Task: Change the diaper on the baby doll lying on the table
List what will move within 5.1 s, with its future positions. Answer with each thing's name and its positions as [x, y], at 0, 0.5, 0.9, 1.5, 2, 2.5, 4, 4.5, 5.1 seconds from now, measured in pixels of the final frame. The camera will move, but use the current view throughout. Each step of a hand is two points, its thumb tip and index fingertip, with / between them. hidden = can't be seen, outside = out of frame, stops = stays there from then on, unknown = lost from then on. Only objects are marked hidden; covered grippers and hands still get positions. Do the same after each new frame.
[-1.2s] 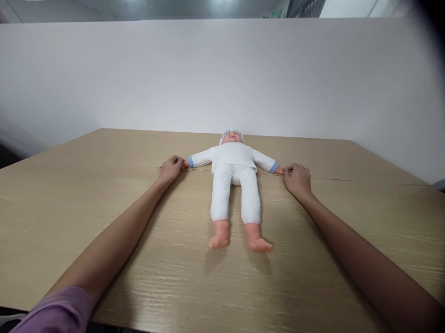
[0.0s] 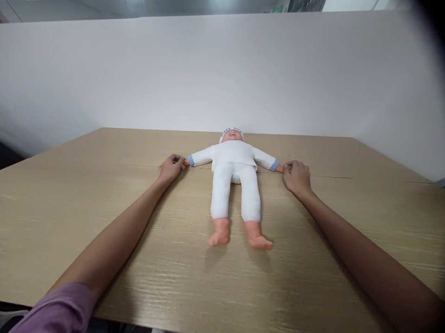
left hand: [184, 159]/[184, 161] [184, 159]/[184, 162] [183, 156]/[186, 161] [193, 163]/[190, 159] stops

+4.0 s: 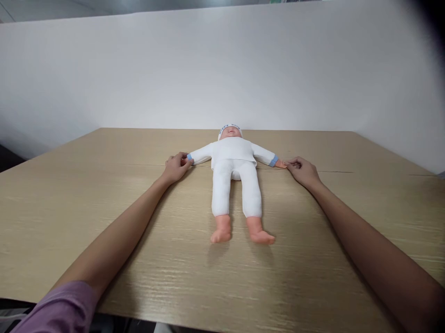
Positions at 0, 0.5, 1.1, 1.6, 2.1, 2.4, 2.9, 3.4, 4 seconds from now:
right hand: [286, 164]/[287, 166] [288, 165]/[288, 165] [286, 164]/[289, 165] [287, 163]/[289, 164] [284, 164]/[288, 166] [284, 164]/[288, 166] [276, 164]/[279, 155] [271, 165]/[274, 157] [268, 163]/[270, 154]

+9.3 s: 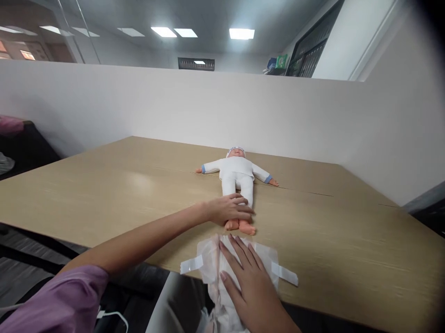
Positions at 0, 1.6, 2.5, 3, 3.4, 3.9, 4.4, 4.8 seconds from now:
baby doll in white outfit: [237, 175] [231, 165] [235, 173] [235, 174] [236, 186] stops
white disposable diaper: [235, 285] [233, 198] [233, 195] [233, 195] [233, 197] [234, 193] [236, 176] [236, 186]
left hand: [233, 221]/[249, 222] [251, 176]/[258, 167] [211, 212]/[225, 202] [205, 208]/[224, 200] [218, 205]/[225, 199] [222, 194]/[225, 194] [232, 163]/[231, 164] [232, 168]/[230, 176]
right hand: [226, 273]/[220, 244] [242, 185]/[238, 181] [262, 209]/[248, 206] [262, 208]/[248, 204] [247, 223]/[244, 198] [255, 202]/[242, 196] unknown

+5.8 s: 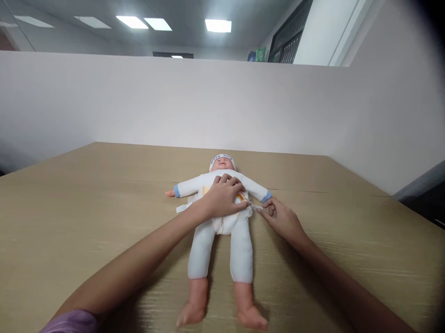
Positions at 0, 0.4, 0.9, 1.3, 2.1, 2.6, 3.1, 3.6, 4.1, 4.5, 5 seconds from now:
left hand: [252, 204]/[246, 194] [247, 202]/[248, 190] [252, 212]/[245, 194] [250, 211]/[245, 193] [225, 190]/[227, 178] [187, 206]/[181, 205] [186, 209]/[180, 207] [211, 188]/[207, 185] [206, 191]/[207, 185] [210, 198]/[212, 189] [208, 200]/[213, 190]
right hand: [259, 209]/[266, 209] [259, 210]/[265, 209] [262, 205]/[267, 212] [246, 191]/[251, 198] [246, 213]/[236, 196] [208, 195]/[217, 198] [205, 197]/[215, 197] [201, 200]/[214, 200] [211, 189]/[222, 195] [216, 191]/[226, 192] [220, 187]/[231, 190]

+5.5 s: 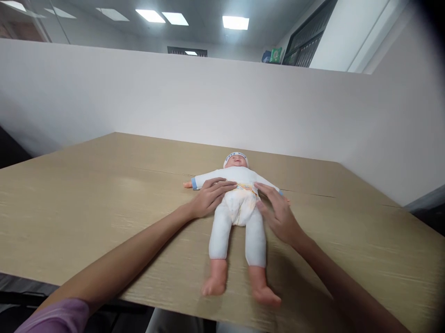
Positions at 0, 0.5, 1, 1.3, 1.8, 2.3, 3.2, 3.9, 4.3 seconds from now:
left hand: [223, 195]/[237, 188] [226, 201]/[239, 195] [233, 220]/[223, 218] [233, 219]/[226, 223] [233, 219]/[228, 221] [233, 215]/[220, 206] [232, 207]/[228, 210] stops
right hand: [258, 201]/[253, 185] [258, 221]/[249, 214] [247, 223]/[253, 228] [246, 228]/[245, 226] [243, 231]/[241, 223] [248, 221]/[255, 212] [250, 215]/[252, 218] [253, 215]/[253, 216] [254, 215]/[254, 217]

